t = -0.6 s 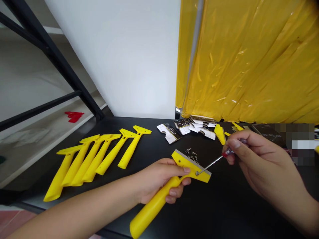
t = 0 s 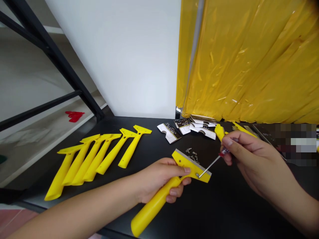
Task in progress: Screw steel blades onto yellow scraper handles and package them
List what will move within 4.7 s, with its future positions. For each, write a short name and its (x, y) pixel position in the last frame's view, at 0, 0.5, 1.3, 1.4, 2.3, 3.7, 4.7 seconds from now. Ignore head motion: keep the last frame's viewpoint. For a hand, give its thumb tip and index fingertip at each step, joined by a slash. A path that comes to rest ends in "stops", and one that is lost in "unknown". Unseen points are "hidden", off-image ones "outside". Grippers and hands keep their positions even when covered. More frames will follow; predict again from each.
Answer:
red-handled screwdriver: (222, 153) (224, 151) (225, 170) (223, 177) (214, 168) (214, 169) (213, 171)
left hand: (195, 171)/(188, 179) (195, 170)/(190, 178) (196, 171)/(190, 179) (195, 170)/(188, 180) (190, 166)/(182, 174) (188, 164)/(180, 173) (188, 164)/(180, 173)
right hand: (222, 140)/(221, 146) (224, 134)/(224, 145) (225, 166)/(229, 167) (220, 179)/(224, 183) (222, 172)/(210, 165) (215, 171)/(221, 177) (214, 171)/(223, 179)

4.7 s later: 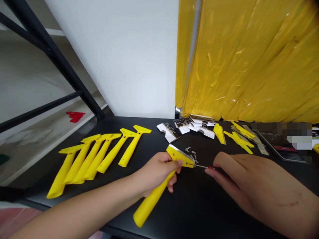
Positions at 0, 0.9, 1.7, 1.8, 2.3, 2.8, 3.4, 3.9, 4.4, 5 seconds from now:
yellow scraper with steel blade: (165, 181) (165, 181) (166, 171) (166, 169) (173, 185) (175, 194) (181, 196) (178, 188) (166, 169) (163, 163)
red-handled screwdriver: (210, 168) (209, 167) (221, 147) hidden hidden hidden (211, 168) (212, 165) (212, 144) (217, 143)
left hand: (187, 163)/(178, 171) (185, 162)/(178, 169) (174, 148)/(178, 152) (173, 147)/(177, 150) (190, 166)/(190, 170) (199, 183)/(196, 191) (199, 183)/(201, 193) (194, 174)/(192, 163) (181, 149)/(179, 152) (175, 141)/(172, 146)
right hand: (211, 168)/(219, 176) (211, 167)/(218, 179) (223, 152)/(211, 146) (213, 153)/(203, 149) (205, 157)/(195, 153) (204, 155)/(201, 155) (198, 176)/(201, 182) (204, 171)/(191, 166) (208, 147)/(198, 148) (214, 143)/(212, 144)

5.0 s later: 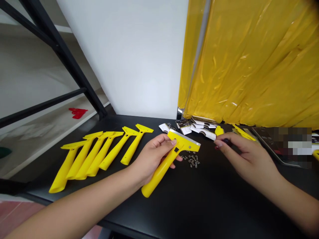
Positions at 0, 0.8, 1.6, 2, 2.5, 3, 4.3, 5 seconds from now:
yellow scraper with steel blade: (167, 161) (167, 163) (167, 163) (167, 164) (166, 165) (176, 185) (179, 194) (179, 195)
red-handled screwdriver: (220, 144) (215, 149) (217, 149) (221, 146) (223, 146) (227, 150) (220, 156) (218, 154)
left hand: (179, 140)/(175, 145) (179, 143)/(176, 147) (180, 143)/(176, 147) (179, 143)/(176, 147) (179, 144)/(175, 148) (190, 163)/(190, 167) (196, 173)/(198, 180) (195, 173)/(196, 178)
right hand: (217, 144)/(215, 145) (213, 147)/(211, 148) (217, 144)/(215, 145) (221, 142)/(220, 143) (223, 140)/(221, 143) (234, 139)/(229, 142) (226, 148)/(221, 149) (224, 143)/(219, 148)

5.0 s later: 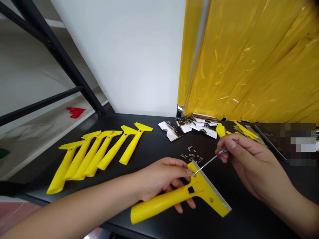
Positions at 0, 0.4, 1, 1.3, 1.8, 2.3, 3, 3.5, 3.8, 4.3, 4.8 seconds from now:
yellow scraper with steel blade: (178, 196) (179, 194) (178, 194) (178, 194) (178, 195) (178, 195) (177, 194) (169, 180) (168, 178) stops
red-handled screwdriver: (220, 153) (220, 152) (221, 150) (221, 151) (222, 155) (224, 163) (224, 170) (217, 160) (216, 160) (214, 164) (212, 166)
left hand: (196, 173)/(196, 178) (195, 172)/(197, 176) (196, 172)/(196, 176) (196, 173)/(196, 177) (197, 175)/(196, 180) (198, 174)/(195, 180) (197, 172)/(195, 178) (189, 154)/(183, 162) (187, 152)/(183, 160) stops
right hand: (226, 142)/(221, 147) (224, 139)/(220, 146) (228, 138)/(223, 145) (227, 141)/(223, 145) (228, 148)/(223, 149) (228, 158)/(225, 157) (227, 168)/(226, 168) (223, 164)/(219, 163) (219, 165)/(217, 163) (217, 169)/(219, 172) (218, 169)/(214, 170)

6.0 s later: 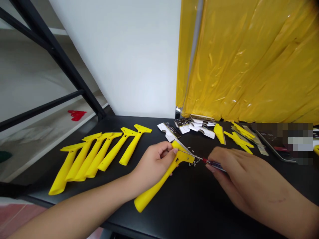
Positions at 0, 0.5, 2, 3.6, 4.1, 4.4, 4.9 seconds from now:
yellow scraper with steel blade: (166, 175) (166, 175) (160, 170) hidden hidden hidden (303, 153)
yellow scraper handle without blade: (134, 143) (134, 143) (134, 143) (134, 143) (133, 141) (135, 136) (172, 143)
left hand: (180, 150)/(178, 159) (180, 150)/(177, 159) (176, 148)/(178, 145) (142, 143)/(140, 138) (136, 143)/(135, 143) (144, 142)/(140, 133) (183, 141)/(179, 143)
right hand: (211, 165)/(211, 167) (209, 166)/(210, 168) (203, 161)/(203, 169) unknown

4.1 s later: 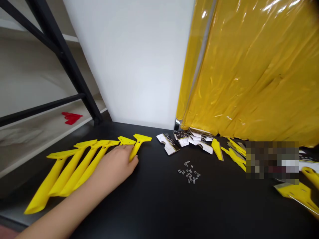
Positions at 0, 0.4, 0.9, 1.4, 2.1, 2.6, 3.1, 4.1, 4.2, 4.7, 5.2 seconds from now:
red-handled screwdriver: hidden hidden hidden (233, 163) (239, 153) (232, 160) (230, 161) hidden hidden (229, 161) (226, 154)
yellow scraper handle without blade: (134, 153) (140, 149) (177, 159) (174, 160) (175, 163) (174, 164) stops
yellow clamp plate: (217, 149) (217, 149) (217, 149) (217, 149) (217, 149) (217, 149) (221, 149) (214, 155) (216, 159) (215, 161) (222, 157)
left hand: (136, 155)/(134, 154) (147, 156)/(144, 146) (186, 157)/(182, 159) (184, 160)/(180, 161) (184, 162)/(182, 164) (184, 163)/(182, 165) (184, 163)/(181, 165) (186, 165)/(182, 166) (186, 165)/(182, 167) (185, 165)/(182, 167) (185, 161)/(179, 170)

